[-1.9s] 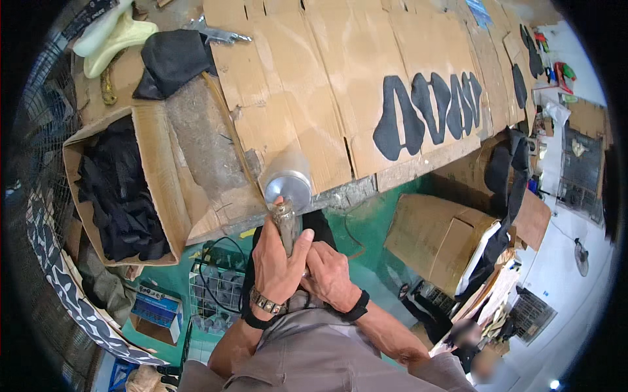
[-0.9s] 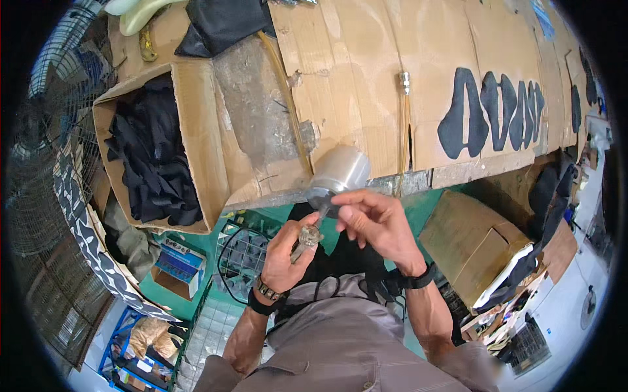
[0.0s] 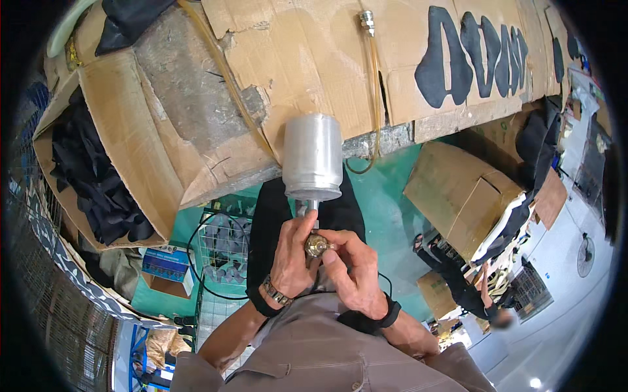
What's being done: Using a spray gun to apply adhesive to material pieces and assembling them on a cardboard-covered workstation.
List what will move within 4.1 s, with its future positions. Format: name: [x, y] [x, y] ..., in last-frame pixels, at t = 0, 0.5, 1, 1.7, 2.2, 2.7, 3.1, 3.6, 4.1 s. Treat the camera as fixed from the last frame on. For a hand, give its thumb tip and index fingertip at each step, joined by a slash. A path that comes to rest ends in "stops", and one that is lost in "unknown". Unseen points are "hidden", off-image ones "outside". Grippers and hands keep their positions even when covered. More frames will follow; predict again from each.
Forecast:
left hand: [329, 251]/[310, 213] [336, 246]/[308, 207] [324, 241]/[298, 205] [329, 242]/[304, 205] [333, 242]/[306, 205] [332, 248]/[305, 206] [326, 247]/[305, 206] [319, 245]/[310, 203] [333, 241]/[305, 204]
right hand: [325, 253]/[321, 236] [330, 225]/[332, 231] [331, 233]/[313, 234] [337, 234]/[319, 235] [327, 219]/[324, 228] [323, 241]/[318, 232] [327, 234]/[317, 232] [359, 222]/[319, 229] [329, 221]/[324, 234]

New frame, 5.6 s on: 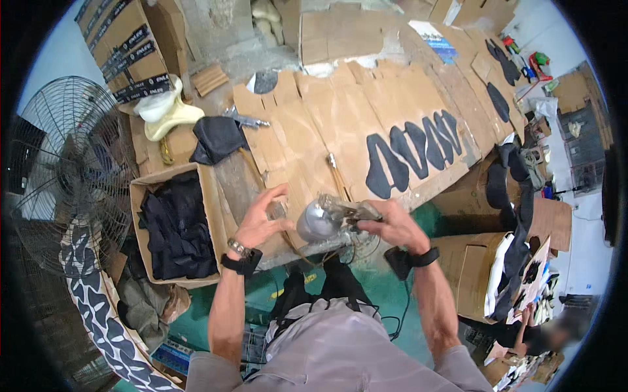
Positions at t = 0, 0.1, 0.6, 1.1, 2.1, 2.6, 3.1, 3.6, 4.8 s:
metal spray gun with cup: [324, 218] [332, 223] [379, 227] [380, 212] [435, 240] [469, 274] [454, 253] [431, 237] [412, 215]
left hand: [294, 227]/[284, 186] [302, 242]/[313, 194] [363, 291]/[375, 215] [393, 268]/[356, 194] [421, 281]/[406, 211] [444, 314]/[447, 242] [428, 292]/[423, 227] [413, 287]/[393, 215] [400, 259]/[362, 191]
right hand: [361, 226]/[358, 216] [378, 221]/[371, 210] [421, 191]/[406, 148] [416, 226]/[454, 154] [501, 195]/[490, 174] [531, 242]/[523, 225] [507, 237]/[520, 193] [475, 221]/[490, 162] [473, 216]/[487, 154]

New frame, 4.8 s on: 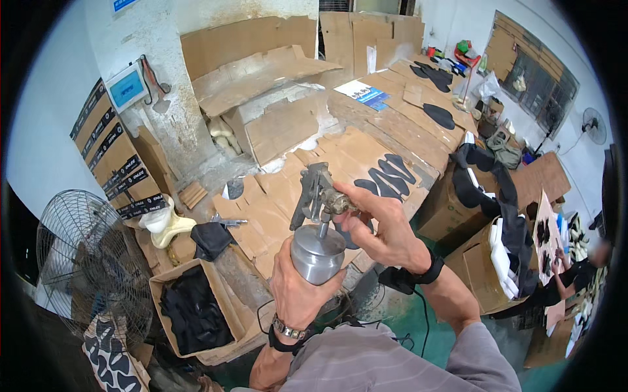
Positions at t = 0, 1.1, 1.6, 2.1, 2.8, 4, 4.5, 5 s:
metal spray gun with cup: [320, 238] [301, 239] [298, 240] [294, 238] [297, 238] [294, 242] [302, 249] [315, 246]
left hand: [341, 274]/[292, 237] [326, 267]/[275, 238] [320, 264]/[272, 240] [320, 262]/[270, 238] [322, 264]/[272, 238] [317, 267]/[269, 242] [319, 289]/[300, 245] [321, 296]/[289, 234]
right hand: [356, 221]/[339, 181] [330, 225]/[327, 201] [329, 215]/[334, 212] [322, 214]/[324, 210] [328, 196]/[325, 210] [332, 226]/[340, 231] [322, 197]/[316, 183] [343, 179]/[328, 197]

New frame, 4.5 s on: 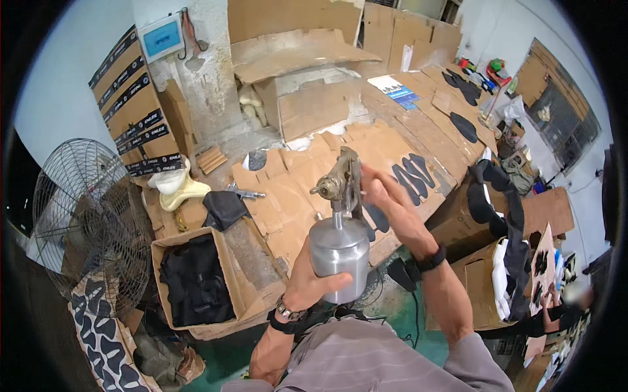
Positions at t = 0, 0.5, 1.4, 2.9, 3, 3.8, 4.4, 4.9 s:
metal spray gun with cup: [339, 233] [355, 232] [341, 215] [347, 193] [345, 193] [330, 186] [357, 214] [370, 228]
left hand: [352, 277]/[334, 229] [357, 285]/[325, 215] [364, 258]/[318, 200] [360, 222]/[318, 194] [359, 221]/[317, 193] [354, 223]/[301, 185] [374, 254]/[326, 201] [378, 254]/[338, 198]
right hand: [371, 182]/[360, 168] [395, 168]/[374, 183] [389, 182]/[385, 167] [326, 213]/[347, 185] [325, 211]/[346, 184] [384, 183]/[396, 161] [395, 182]/[386, 185] [396, 196]/[381, 194]

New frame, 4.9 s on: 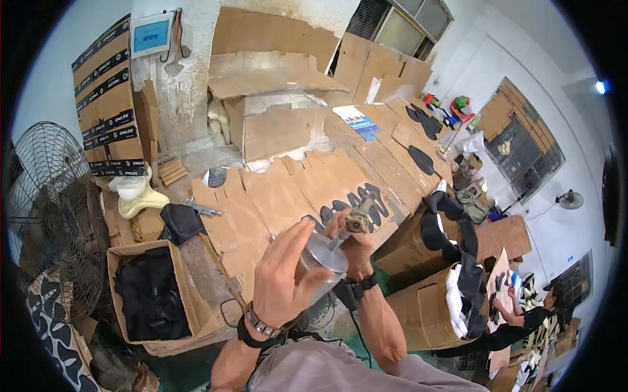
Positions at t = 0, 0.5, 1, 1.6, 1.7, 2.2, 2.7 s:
metal spray gun with cup: [329, 252] [291, 244] [266, 254] [270, 262] [271, 262] [270, 261] [264, 263]
left hand: [339, 275]/[303, 221] [285, 245]/[280, 207] [264, 226]/[257, 186] [269, 231]/[265, 191] [267, 233]/[264, 192] [262, 232]/[260, 193] [253, 232]/[259, 200]
right hand: [354, 223]/[340, 220] [304, 195]/[294, 198] [267, 189]/[239, 196] [270, 200]/[245, 204] [270, 201]/[244, 205] [270, 201]/[246, 205] [266, 206]/[242, 206]

